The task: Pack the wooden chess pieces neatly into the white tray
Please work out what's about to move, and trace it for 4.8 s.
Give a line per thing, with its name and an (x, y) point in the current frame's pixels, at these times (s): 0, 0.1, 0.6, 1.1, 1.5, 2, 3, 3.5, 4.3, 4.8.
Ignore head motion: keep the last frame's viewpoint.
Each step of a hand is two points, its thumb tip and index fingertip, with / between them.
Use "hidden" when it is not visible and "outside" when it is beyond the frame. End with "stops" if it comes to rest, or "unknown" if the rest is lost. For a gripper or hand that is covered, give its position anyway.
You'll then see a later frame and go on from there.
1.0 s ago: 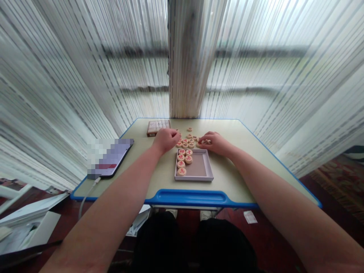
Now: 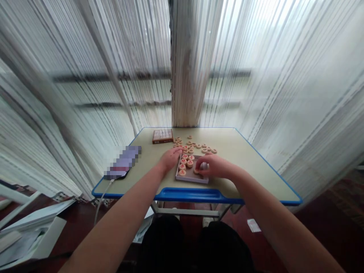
round wooden chess piece: (197, 171) (196, 169) (195, 169) (194, 173) (192, 171) (190, 171) stops
left hand: (181, 150)/(185, 151) (181, 150)/(184, 154) (186, 153)/(192, 155) (181, 151)/(186, 154) stops
right hand: (201, 172)/(197, 171) (201, 171)/(197, 170) (196, 170)/(197, 169) (195, 175)/(195, 173) (194, 174)/(196, 171) (193, 174)/(197, 173) (198, 162)/(193, 162) (198, 163)/(193, 163) (193, 173)/(193, 177) (196, 155)/(195, 158)

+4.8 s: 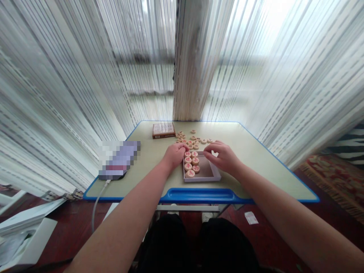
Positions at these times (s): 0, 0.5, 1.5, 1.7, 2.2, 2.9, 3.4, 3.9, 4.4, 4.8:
round wooden chess piece: hidden hidden (196, 148) (207, 163) (204, 164) (196, 168) stops
left hand: (182, 148)/(188, 150) (174, 147)/(179, 146) (181, 146)/(182, 148) stops
right hand: (204, 151)/(203, 154) (195, 142)/(194, 145) (197, 151)/(196, 147) (206, 164)/(203, 158) (208, 167)/(204, 162) (198, 173)/(198, 167) (197, 171)/(198, 169) (196, 170)/(199, 168) (203, 145)/(202, 148) (198, 146)/(195, 146)

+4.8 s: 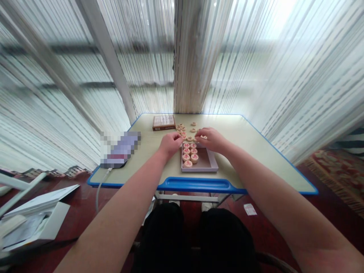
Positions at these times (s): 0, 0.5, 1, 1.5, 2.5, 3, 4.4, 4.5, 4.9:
round wooden chess piece: hidden (192, 141) (199, 146) (199, 146) (200, 150) (199, 147) (197, 145) stops
right hand: (197, 137)/(195, 137) (191, 140)/(188, 141) (202, 143)/(195, 143) (203, 144)/(195, 143) (202, 152)/(198, 149) (202, 150)/(200, 147) (198, 147)/(194, 144) stops

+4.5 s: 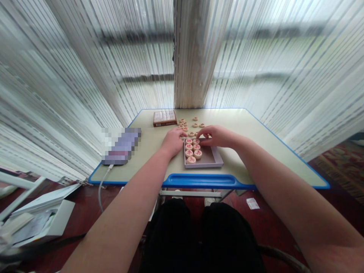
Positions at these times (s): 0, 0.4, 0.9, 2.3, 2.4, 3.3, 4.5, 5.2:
white square tray: (202, 154) (202, 154) (202, 153) (204, 147) (204, 147) (204, 149) (202, 146) (202, 146)
round wooden chess piece: (201, 140) (201, 139) (202, 137) (205, 135) (205, 135) (194, 132) (204, 150) (204, 152)
left hand: (178, 139)/(187, 138) (178, 139)/(187, 138) (178, 139)/(187, 137) (181, 131)/(179, 123) (182, 129)/(179, 122) (193, 137)/(192, 129) (197, 159)/(189, 129) unknown
right hand: (201, 143)/(197, 139) (201, 142)/(197, 139) (202, 140)/(199, 138) (206, 134)/(205, 135) (205, 134)/(204, 135) (196, 131)/(197, 134) (205, 149)/(208, 150) (205, 149)/(205, 151)

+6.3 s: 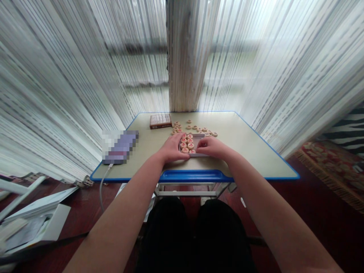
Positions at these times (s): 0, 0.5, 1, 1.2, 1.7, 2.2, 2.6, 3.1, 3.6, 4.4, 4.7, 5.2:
left hand: (188, 157)/(185, 133) (188, 156)/(187, 133) (188, 156)/(187, 134) (188, 156)/(186, 134) (188, 156)/(187, 134) (188, 156)/(187, 134) (188, 156)/(187, 134) (187, 148)/(185, 133) (182, 145)/(185, 133) (174, 140)/(181, 133) (173, 135)/(181, 128) (175, 133)/(181, 132)
right hand: (197, 150)/(198, 152) (196, 150)/(198, 152) (194, 150)/(197, 152) (194, 148)/(198, 152) (195, 150)/(196, 152) (195, 150)/(196, 152) (195, 150)/(197, 152) (195, 147)/(197, 151) (195, 148)/(198, 151) (204, 135)/(200, 132) (203, 134)/(201, 135) (201, 128)/(205, 132)

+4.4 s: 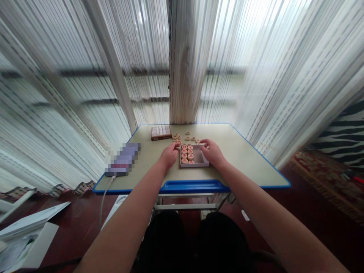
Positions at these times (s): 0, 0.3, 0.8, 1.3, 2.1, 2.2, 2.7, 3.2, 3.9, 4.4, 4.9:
round wooden chess piece: hidden hidden hidden hidden (189, 139) (189, 140) (192, 137) (191, 137) (191, 160) stops
left hand: (174, 151)/(180, 144) (173, 146)/(180, 139) (174, 144)/(181, 143) (178, 142)/(181, 139) (190, 142)/(191, 138) (191, 143)/(192, 138) (191, 135)/(190, 136) (191, 136)/(190, 137) (183, 133)/(181, 140) stops
right hand: (202, 147)/(199, 143) (202, 145)/(199, 146) (199, 139)/(203, 144) (200, 134)/(202, 140) (190, 139)/(190, 137) (190, 140)/(191, 138) (190, 141)/(194, 136) (191, 143)/(192, 135) (194, 164)/(196, 159) (195, 162)/(192, 161) (194, 159)/(193, 159)

